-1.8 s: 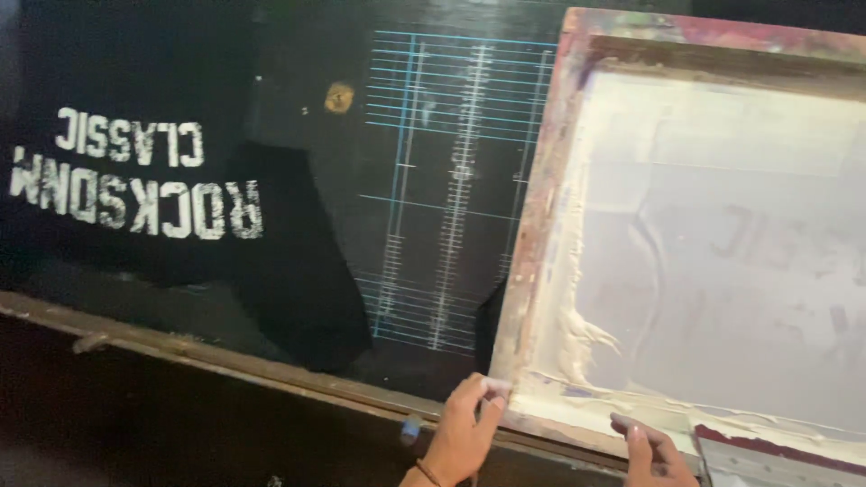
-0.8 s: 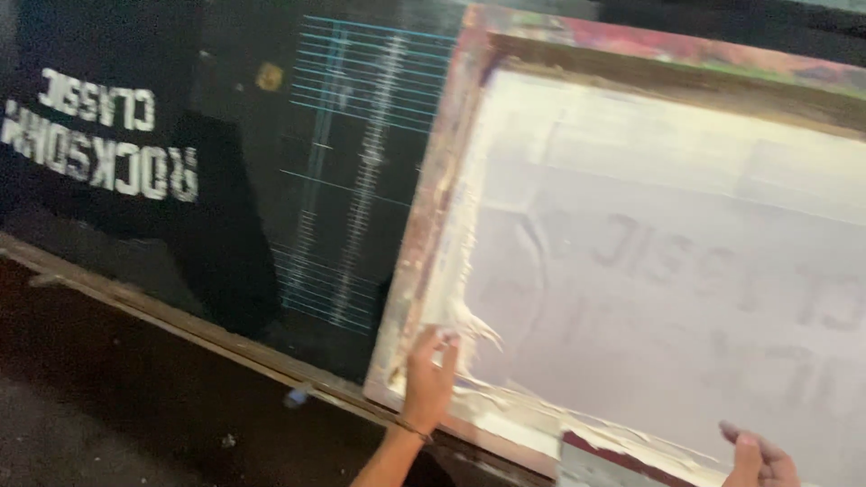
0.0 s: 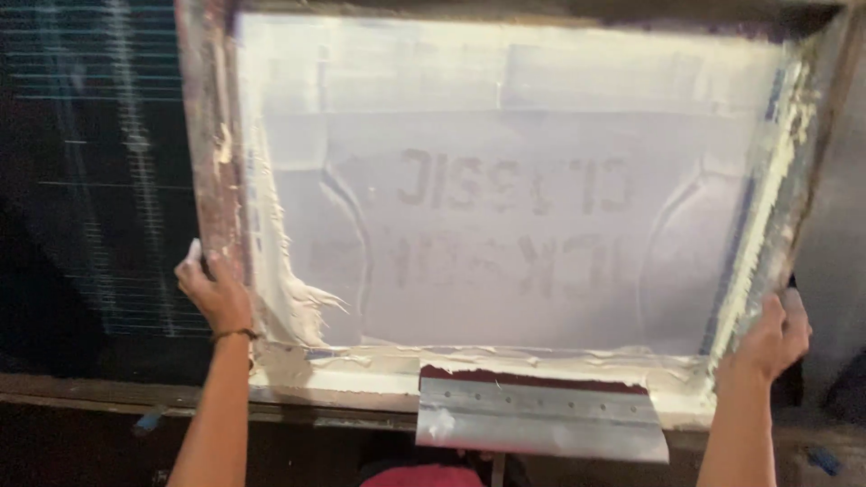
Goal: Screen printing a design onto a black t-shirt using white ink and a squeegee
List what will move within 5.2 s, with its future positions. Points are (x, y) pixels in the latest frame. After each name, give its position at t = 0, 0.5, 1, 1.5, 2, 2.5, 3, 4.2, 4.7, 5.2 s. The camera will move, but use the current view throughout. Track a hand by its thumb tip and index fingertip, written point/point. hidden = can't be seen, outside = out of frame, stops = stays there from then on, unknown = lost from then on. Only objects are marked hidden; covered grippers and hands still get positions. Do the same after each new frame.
metal-handled squeegee: (539, 417) (539, 417) (539, 417) (539, 417) (539, 417) (532, 415) (538, 364) (386, 351) (397, 365) (378, 353)
left hand: (213, 261)/(196, 249) (198, 247)/(210, 262) (200, 251)/(213, 252) (200, 253)/(209, 253) (252, 301)/(222, 291) (438, 442)/(436, 414) (442, 369)/(431, 350) (291, 349)/(286, 354) (324, 372)/(312, 356) (301, 357)/(285, 343)
right hand: (769, 300)/(791, 294) (790, 299)/(784, 281) (786, 305)/(790, 284) (782, 299)/(792, 286) (705, 349)/(747, 325) (626, 460)/(616, 417) (622, 379)/(658, 371) (490, 353)/(478, 343) (489, 379)/(500, 358) (460, 367)/(481, 349)

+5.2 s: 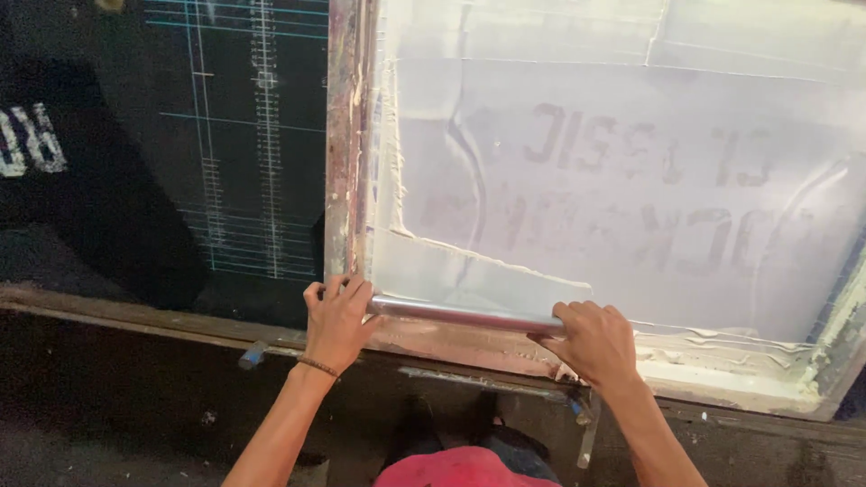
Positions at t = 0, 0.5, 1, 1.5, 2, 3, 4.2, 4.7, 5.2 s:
metal-handled squeegee: (467, 318) (470, 311) (533, 85) (508, 71) (493, 191) (531, 165) (508, 295) (500, 351) (486, 320)
left hand: (380, 317)/(368, 302) (382, 315)/(373, 291) (415, 93)/(396, 70) (387, 90)/(361, 78) (401, 243)/(372, 241) (415, 176)/(401, 161) (408, 297)/(404, 288) (408, 347)/(405, 331) (401, 321)/(389, 305)
right hand: (539, 339)/(562, 323) (536, 341)/(562, 324) (623, 123)/(680, 130) (596, 85)/(641, 68) (567, 170)/(598, 163) (629, 175)/(656, 175) (606, 300)/(608, 291) (591, 370)/(593, 356) (558, 345)/(582, 333)

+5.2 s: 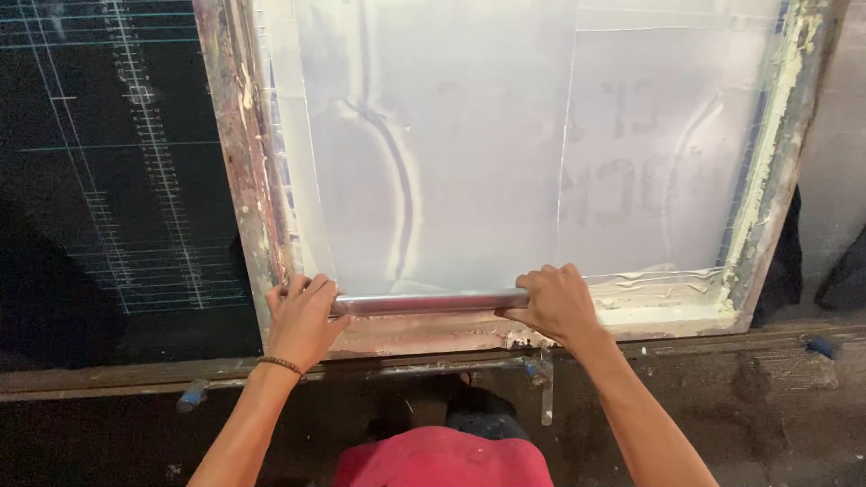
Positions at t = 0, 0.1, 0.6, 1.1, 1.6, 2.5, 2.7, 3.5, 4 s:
metal-handled squeegee: (430, 303) (429, 302) (429, 290) (472, 57) (479, 42) (428, 207) (464, 257) (430, 74) (440, 212)
left hand: (347, 322)/(331, 308) (347, 322)/(331, 310) (348, 310)/(336, 285) (347, 69)/(327, 55) (357, 25)/(340, 31) (377, 315)/(356, 315) (386, 327)/(367, 312) (307, 94)/(279, 85) (334, 232)/(325, 232)
right hand: (504, 312)/(525, 296) (503, 315)/(524, 297) (502, 307)/(525, 288) (567, 76)/(609, 76) (592, 36)/(597, 40) (530, 110)/(510, 130) (559, 208)/(545, 199) (542, 51)/(560, 55) (537, 200)/(542, 202)

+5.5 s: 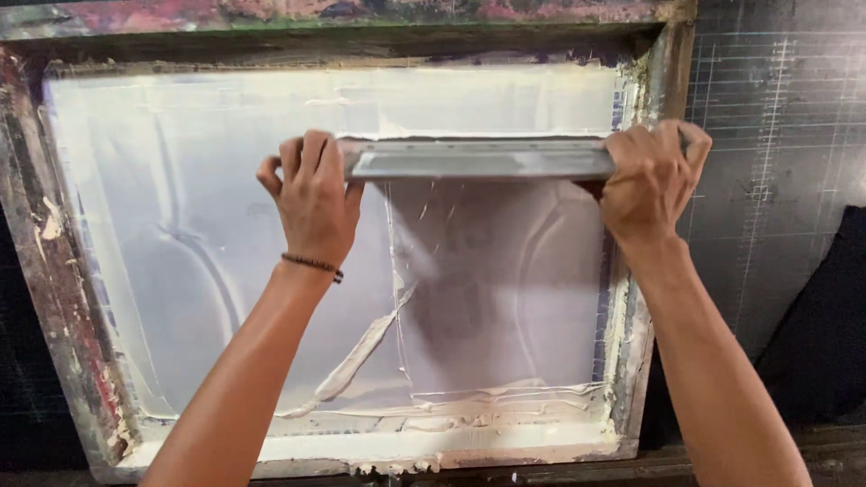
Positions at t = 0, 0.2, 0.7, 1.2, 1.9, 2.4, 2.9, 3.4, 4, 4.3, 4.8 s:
metal-handled squeegee: (480, 158) (480, 218) (487, 350) (480, 430) (474, 388) (486, 228) (491, 213) (493, 344) (491, 361) (484, 158) (487, 193)
left hand: (353, 174)/(343, 167) (367, 233)/(347, 234) (380, 359)/(372, 364) (378, 440)/(378, 430) (387, 403)/(375, 381) (375, 241)/(353, 221) (377, 224)/(357, 230) (388, 349)/(376, 360) (383, 378)/(374, 361) (355, 178)/(338, 178) (375, 204)/(351, 214)
right hand: (578, 144)/(610, 164) (571, 190)/(597, 208) (585, 330)/(584, 337) (585, 417)/(573, 412) (549, 409)/(574, 384) (580, 237)/(607, 233) (598, 188)/(613, 207) (587, 328)/(594, 334) (602, 346)/(597, 346) (618, 145)/(619, 156) (605, 170)/(615, 182)

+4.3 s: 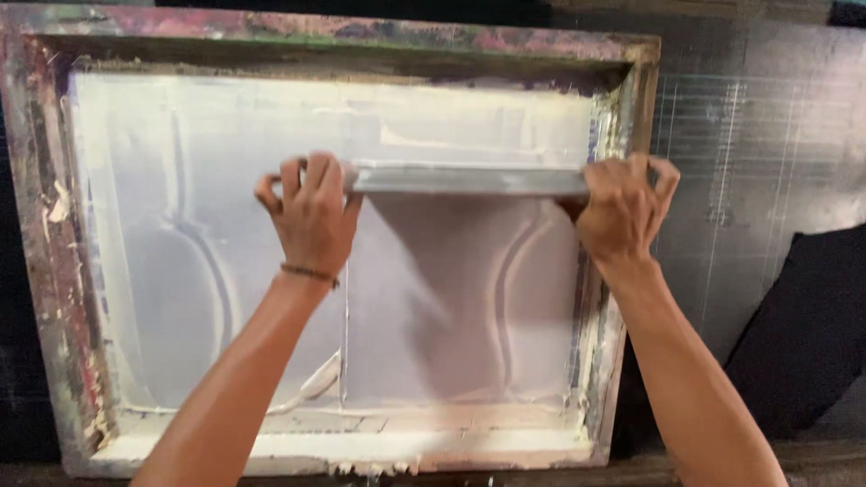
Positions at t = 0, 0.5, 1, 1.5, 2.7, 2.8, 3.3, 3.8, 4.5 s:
metal-handled squeegee: (470, 180) (471, 211) (467, 321) (462, 400) (625, 266) (619, 270) (578, 275) (616, 275) (545, 281)
left hand: (354, 191)/(340, 189) (370, 216)/(348, 223) (371, 321)/(366, 326) (362, 402)/(360, 405) (600, 314)/(590, 296) (610, 321)/(592, 296) (593, 323)/(575, 306) (631, 327)/(606, 293) (542, 342)/(527, 301)
right hand: (586, 175)/(587, 185) (575, 197)/(583, 207) (571, 307)/(569, 317) (563, 394)/(553, 394) (601, 366)/(618, 383) (595, 379)/(614, 383) (566, 387)/(586, 367) (601, 404)/(626, 387) (530, 415)/(552, 395)

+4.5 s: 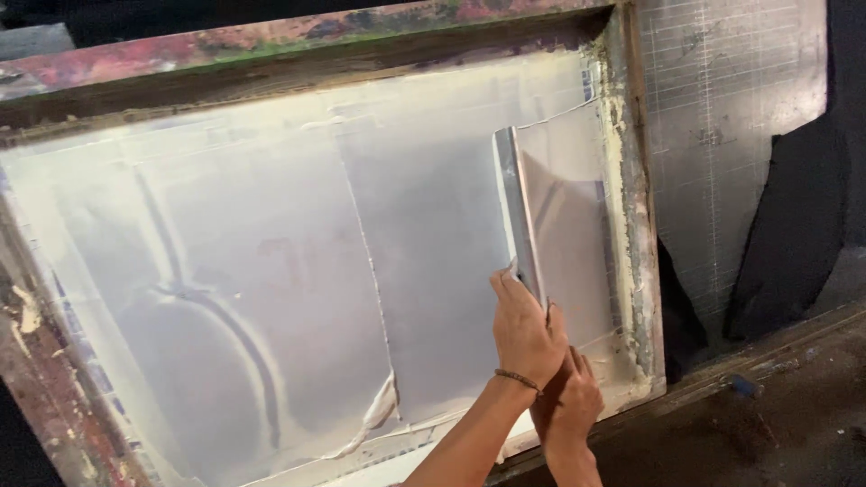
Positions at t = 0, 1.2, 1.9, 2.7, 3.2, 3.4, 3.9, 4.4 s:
metal-handled squeegee: (525, 243) (299, 317) (190, 357) (373, 289) (575, 220) (583, 210) (577, 220) (515, 238)
left hand: (550, 303)/(523, 268) (314, 378)/(299, 361) (218, 419)/(182, 394) (412, 347)/(383, 323) (602, 263)/(580, 248) (611, 246)/(588, 241) (593, 260)/(576, 256) (538, 287)/(518, 283)

